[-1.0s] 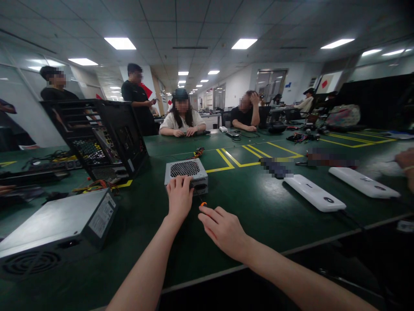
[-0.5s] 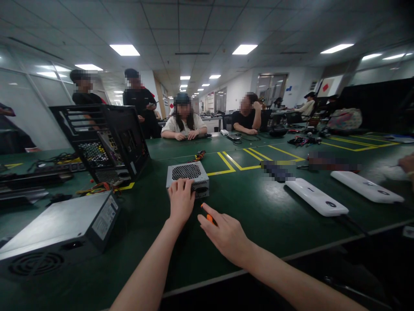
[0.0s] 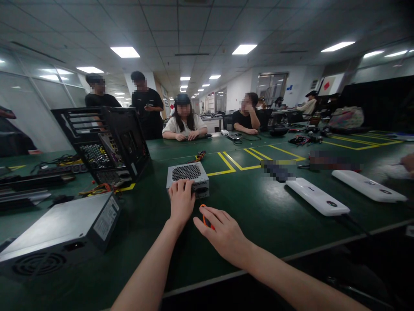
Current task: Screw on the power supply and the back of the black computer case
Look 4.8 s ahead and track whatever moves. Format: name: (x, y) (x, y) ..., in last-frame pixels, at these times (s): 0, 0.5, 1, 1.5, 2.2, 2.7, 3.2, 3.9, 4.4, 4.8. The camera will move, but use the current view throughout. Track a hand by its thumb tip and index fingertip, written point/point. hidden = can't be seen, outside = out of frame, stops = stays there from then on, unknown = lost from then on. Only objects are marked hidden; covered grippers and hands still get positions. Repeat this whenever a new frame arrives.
orange and black screwdriver: (207, 217) (207, 219) (208, 219) (206, 219) (206, 217) (206, 217) (201, 218) (198, 224) (199, 222) (199, 218)
right hand: (207, 230)/(196, 221) (206, 231)/(198, 224) (207, 231)/(195, 223) (207, 232)/(193, 223) (208, 229)/(200, 225) (206, 230)/(199, 225) (201, 236)/(197, 233) (197, 251)/(196, 231) (196, 249)/(197, 229) (197, 237)/(193, 228)

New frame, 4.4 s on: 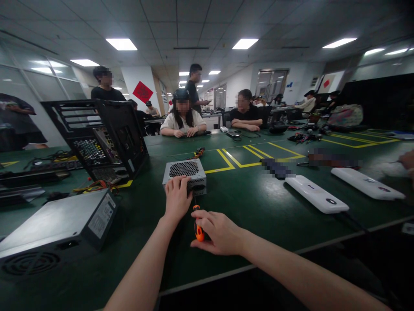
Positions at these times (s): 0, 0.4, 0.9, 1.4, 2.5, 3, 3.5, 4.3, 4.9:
orange and black screwdriver: (197, 220) (198, 216) (202, 215) (201, 210) (204, 214) (204, 213) (204, 212) (205, 220) (204, 220)
left hand: (190, 192)/(191, 178) (195, 191)/(190, 177) (195, 191)/(192, 178) (196, 191)/(192, 178) (196, 190)/(191, 179) (196, 190)/(191, 179) (187, 190)/(189, 185) (198, 194)/(200, 198) (196, 196)/(199, 194)
right hand: (194, 248)/(195, 227) (196, 235)/(192, 226) (198, 234)/(194, 223) (201, 230)/(197, 225) (203, 225)/(197, 220) (203, 224)/(197, 219) (204, 224)/(198, 219) (200, 232)/(201, 217) (201, 210)/(200, 213)

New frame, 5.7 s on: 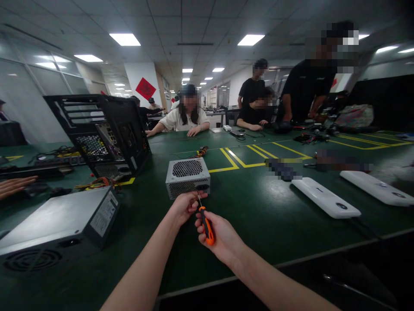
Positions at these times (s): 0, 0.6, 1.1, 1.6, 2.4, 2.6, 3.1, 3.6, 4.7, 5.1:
orange and black screwdriver: (205, 222) (205, 221) (210, 218) (205, 222) (207, 221) (206, 222) (205, 221) (207, 222) (208, 220) (210, 214)

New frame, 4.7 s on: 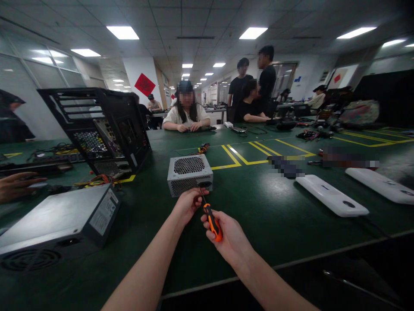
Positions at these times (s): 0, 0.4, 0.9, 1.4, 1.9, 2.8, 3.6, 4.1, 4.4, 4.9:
right hand: (212, 211)/(208, 210) (209, 216)/(211, 209) (209, 212)/(209, 208) (215, 225)/(206, 212) (216, 225)/(205, 217) (211, 221)/(205, 210) (211, 220)/(209, 208) (208, 219)/(211, 206) (214, 219)/(209, 208) (210, 218)/(210, 208)

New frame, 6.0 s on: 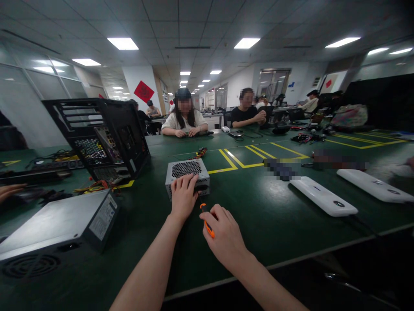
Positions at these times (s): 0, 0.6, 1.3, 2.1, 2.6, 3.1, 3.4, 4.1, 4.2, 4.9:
right hand: (209, 224)/(201, 218) (210, 221)/(205, 216) (206, 226)/(201, 220) (203, 223)/(203, 212) (203, 224)/(203, 213) (202, 224)/(203, 213) (210, 226)/(202, 220) (209, 223)/(202, 215) (210, 222)/(203, 214) (208, 217)/(210, 212)

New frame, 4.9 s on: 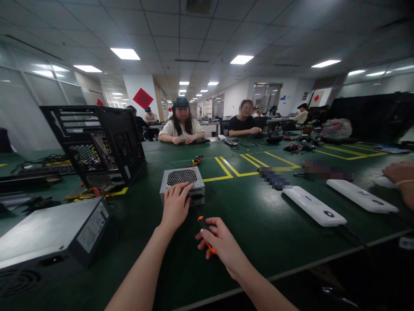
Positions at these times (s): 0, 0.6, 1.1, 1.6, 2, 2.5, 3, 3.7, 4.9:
orange and black screwdriver: (204, 228) (202, 232) (202, 231) (203, 231) (203, 230) (209, 233) (216, 228) (218, 221) (216, 224)
right hand: (202, 227)/(204, 222) (202, 222)/(196, 224) (202, 220)/(196, 224) (203, 220)/(195, 224) (203, 220)/(197, 224) (209, 221)/(203, 224) (215, 219)/(210, 222) (219, 227)/(212, 215) (213, 229)/(212, 224)

